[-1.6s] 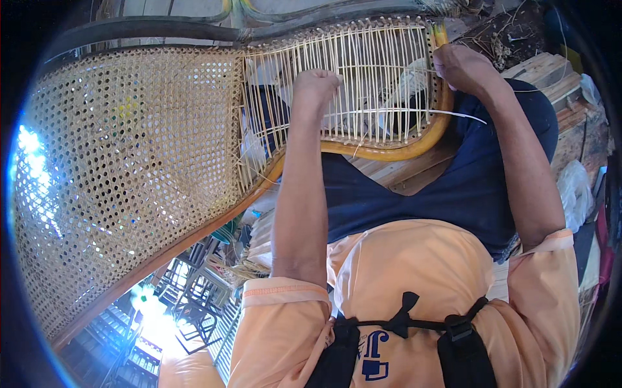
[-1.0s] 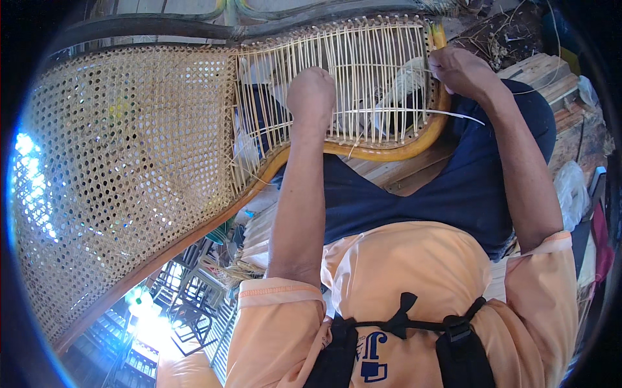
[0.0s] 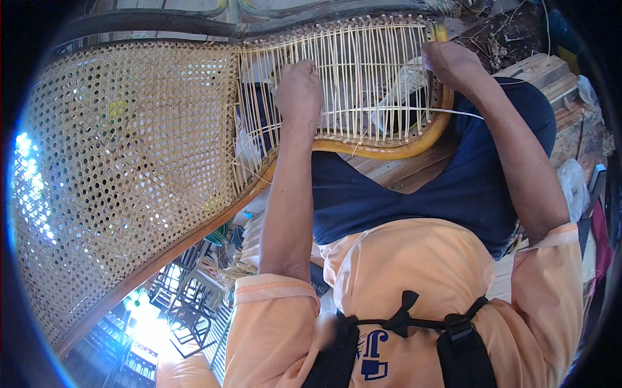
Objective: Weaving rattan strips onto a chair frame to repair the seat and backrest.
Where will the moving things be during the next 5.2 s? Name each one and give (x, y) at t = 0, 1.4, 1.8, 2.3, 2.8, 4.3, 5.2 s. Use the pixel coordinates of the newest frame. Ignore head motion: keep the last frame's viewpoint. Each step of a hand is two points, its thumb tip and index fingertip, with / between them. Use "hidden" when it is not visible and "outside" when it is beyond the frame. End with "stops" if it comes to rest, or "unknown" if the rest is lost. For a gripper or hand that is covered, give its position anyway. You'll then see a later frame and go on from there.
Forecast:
long thin rattan strip: (418, 66) (388, 62) (402, 61) (407, 61) (405, 62) (394, 63) (391, 62)
left hand: (311, 71)/(310, 69) (262, 73)/(259, 70) (320, 80)/(321, 74) (314, 77)/(318, 84) (315, 78)/(317, 80) (298, 81)/(299, 83) (291, 81)/(292, 82)
right hand: (430, 55)/(433, 56) (313, 65)/(325, 68) (345, 66)/(355, 68) (349, 69)/(358, 73) (344, 67)/(349, 69) (325, 64)/(335, 67) (340, 69)/(338, 71)

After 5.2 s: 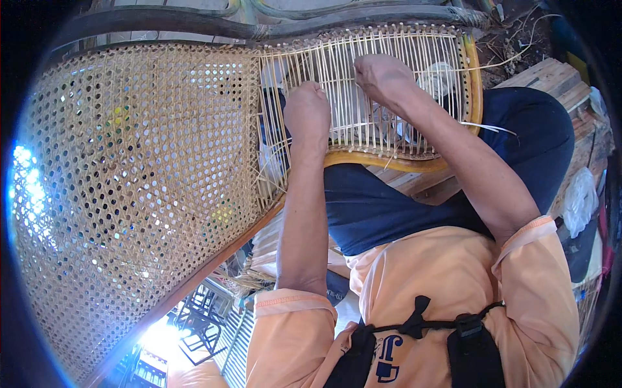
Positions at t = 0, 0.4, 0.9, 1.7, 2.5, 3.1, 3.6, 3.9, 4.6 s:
left hand: (316, 89)/(316, 90) (312, 92)/(314, 96) (311, 94)/(306, 85) (312, 104)/(314, 86) (308, 95)/(302, 86) (308, 100)/(306, 87) (296, 95)/(294, 91) (310, 115)/(300, 98) (306, 111)/(303, 101)
right hand: (368, 77)/(365, 79) (362, 75)/(363, 78) (354, 78)/(364, 78) (358, 78)/(367, 80) (358, 79)/(368, 78) (353, 78)/(360, 79) (355, 78)/(359, 80) (353, 74)/(360, 78) (352, 72)/(359, 73)

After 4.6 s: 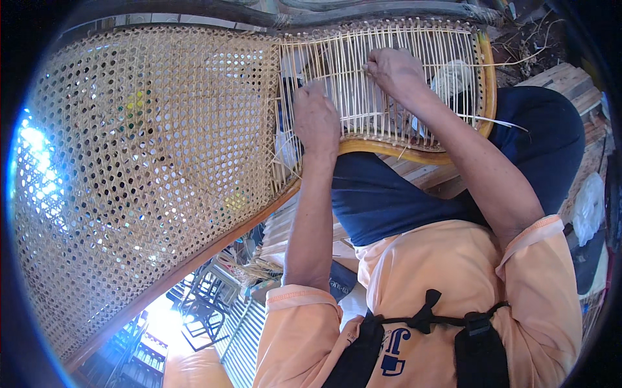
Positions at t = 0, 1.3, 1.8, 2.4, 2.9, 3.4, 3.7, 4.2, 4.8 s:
long thin rattan strip: (428, 66) (424, 66) (426, 66) (428, 66) (428, 66) (427, 67) (426, 62) (394, 67) (395, 68)
left hand: (324, 99)/(321, 89) (310, 90)/(306, 79) (304, 82)/(301, 85) (300, 86)/(299, 84) (303, 85)/(303, 80) (299, 86)/(295, 85) (247, 94)/(244, 92) (273, 100)/(263, 88) (323, 105)/(309, 92)
right hand: (369, 63)/(376, 65) (365, 67)/(373, 71) (361, 68)/(372, 71) (373, 72)/(378, 71) (374, 75)/(375, 73) (379, 74)/(377, 72) (371, 69)/(371, 67) (314, 72)/(321, 75) (331, 73)/(339, 77)

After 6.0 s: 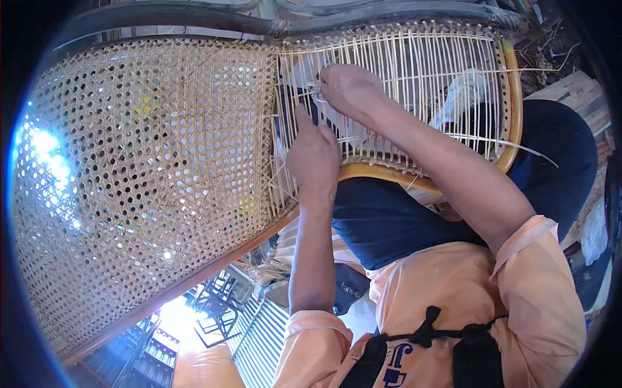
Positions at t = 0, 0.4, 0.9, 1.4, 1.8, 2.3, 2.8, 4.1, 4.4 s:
left hand: (317, 125)/(301, 115) (322, 124)/(303, 113) (311, 111)/(294, 104) (312, 112)/(286, 100) (309, 112)/(284, 105) (309, 112)/(289, 106) (315, 101)/(288, 94) (315, 106)/(287, 97) (315, 110)/(288, 95)
right hand: (324, 89)/(330, 92) (321, 89)/(331, 92) (329, 92)/(328, 93) (325, 95)/(330, 98) (323, 96)/(323, 98) (326, 97)/(325, 98) (324, 91)/(325, 89) (320, 90)/(322, 92) (315, 93)/(317, 95)

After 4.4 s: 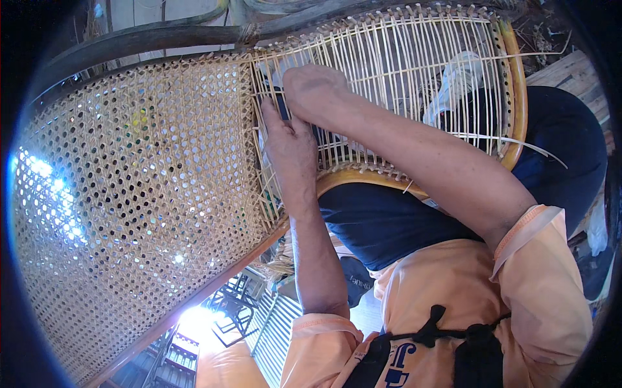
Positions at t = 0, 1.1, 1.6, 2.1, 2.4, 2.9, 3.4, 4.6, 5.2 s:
long thin rattan strip: (397, 72) (387, 72) (388, 68) (372, 74) (364, 75) (387, 72) (385, 48) (377, 11) (382, 1)
left hand: (297, 112)/(267, 99) (230, 92)/(229, 79) (236, 89)/(238, 86) (185, 78)/(187, 74) (171, 70)/(171, 67) (173, 80)/(172, 84) (227, 62)/(230, 64) (215, 61)/(211, 60) (216, 60)/(210, 61)
right hand: (295, 94)/(299, 94) (287, 83)/(287, 88) (292, 93)/(297, 87) (295, 93)/(296, 88) (375, 32)/(382, 22) (499, 50)/(513, 51) (546, 34)/(555, 37) (554, 259)/(553, 256) (524, 275)/(524, 273)

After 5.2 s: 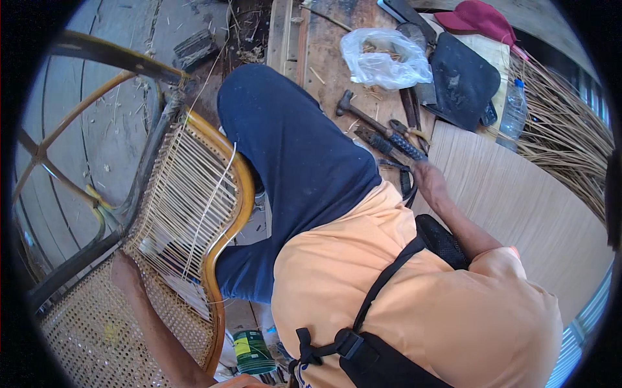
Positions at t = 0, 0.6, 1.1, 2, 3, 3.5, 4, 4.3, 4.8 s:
long thin rattan strip: (165, 155) (175, 162) (172, 171) (166, 190) (171, 165) (173, 163) (177, 148) stops
dark-handled knife: (408, 147) (408, 147) (411, 141) (165, 172) (182, 104) (186, 105) (233, 26) (370, 122) hidden
left hand: (124, 253)/(122, 255) (125, 244)/(126, 244) (124, 249)/(125, 248) (170, 218)/(165, 209) (195, 166)/(183, 162) (195, 161)/(181, 161) (190, 160)/(178, 162) (191, 159)/(175, 158) (201, 186)/(194, 181)
right hand: (412, 173)/(413, 171) (412, 186)/(412, 176) (417, 138)/(411, 121) (166, 174)/(174, 164) (198, 106)/(188, 97) (201, 104)/(196, 93) (244, 53)/(244, 31) (369, 136)/(374, 122) (394, 133)/(396, 123)

